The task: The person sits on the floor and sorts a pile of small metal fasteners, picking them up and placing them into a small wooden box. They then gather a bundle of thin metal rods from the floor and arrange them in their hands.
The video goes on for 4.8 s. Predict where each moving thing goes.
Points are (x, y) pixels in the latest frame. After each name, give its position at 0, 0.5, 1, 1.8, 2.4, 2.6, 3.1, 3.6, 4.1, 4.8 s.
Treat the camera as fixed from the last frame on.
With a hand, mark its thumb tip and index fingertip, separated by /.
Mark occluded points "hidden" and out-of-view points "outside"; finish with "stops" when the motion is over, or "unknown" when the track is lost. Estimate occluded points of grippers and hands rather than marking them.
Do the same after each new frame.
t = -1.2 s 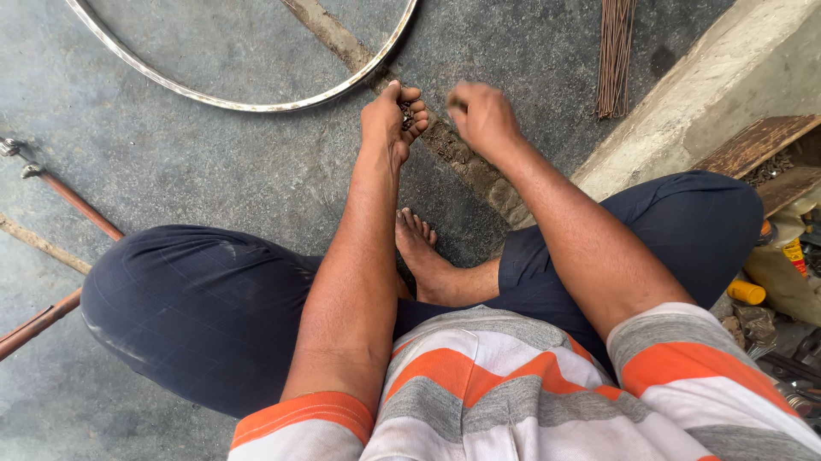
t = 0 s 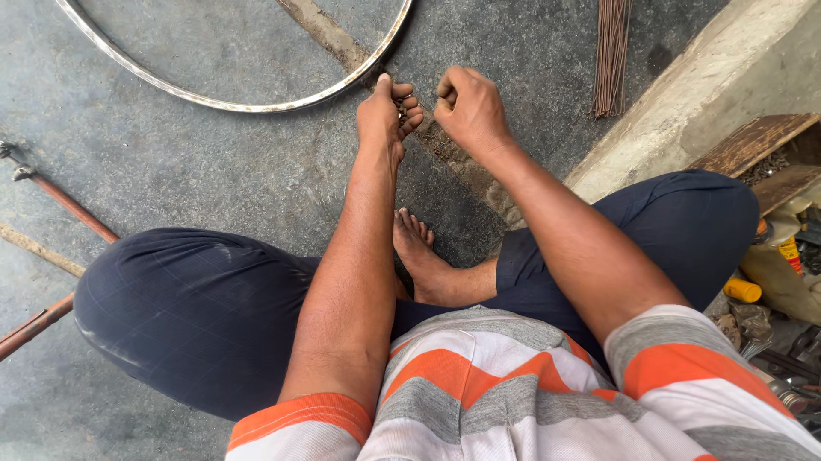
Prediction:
bundle of thin rusty metal rods: (612, 49) (612, 49) (612, 49) (612, 49) (612, 49) (612, 49) (612, 49) (612, 49) (612, 49) (628, 8)
left hand: (384, 76)/(410, 89) (391, 75)/(413, 86) (390, 75)/(412, 87) (393, 78)/(415, 90) (376, 68)/(402, 75) (379, 67)/(403, 75) (377, 70)/(401, 79) (372, 71)/(397, 78) (356, 72)/(386, 77) (386, 76)/(407, 88)
right hand: (444, 105)/(447, 100) (445, 153)/(437, 149) (440, 151)/(436, 148) (445, 109)/(446, 102) (448, 149)/(436, 138) (443, 146)/(440, 146) (446, 140)/(441, 134) (420, 122)/(421, 117) (403, 95)/(406, 81) (605, 75)/(635, 58)

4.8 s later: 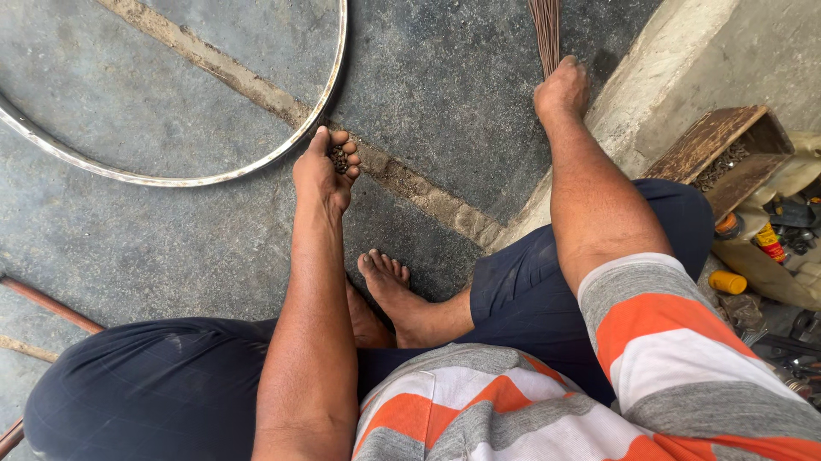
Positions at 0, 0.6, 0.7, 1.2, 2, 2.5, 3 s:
handful of small metal fasteners: (339, 159) (341, 155) (342, 157) (343, 161) (363, 161) (370, 151) (383, 149)
bundle of thin rusty metal rods: (546, 28) (549, 42) (540, 44) (487, 57) (517, 18) (530, 31) (656, 100)
left hand: (320, 128)/(343, 136) (323, 126)/(346, 134) (324, 127)/(349, 135) (324, 132)/(349, 140) (351, 129)/(370, 141) (356, 117)/(376, 128) (366, 119)/(390, 129)
right hand: (540, 88)/(565, 69) (542, 58)/(555, 54) (541, 37)/(553, 36) (489, 88)/(500, 87) (524, 38)/(537, 23) (535, 55)/(546, 43) (643, 118)/(662, 102)

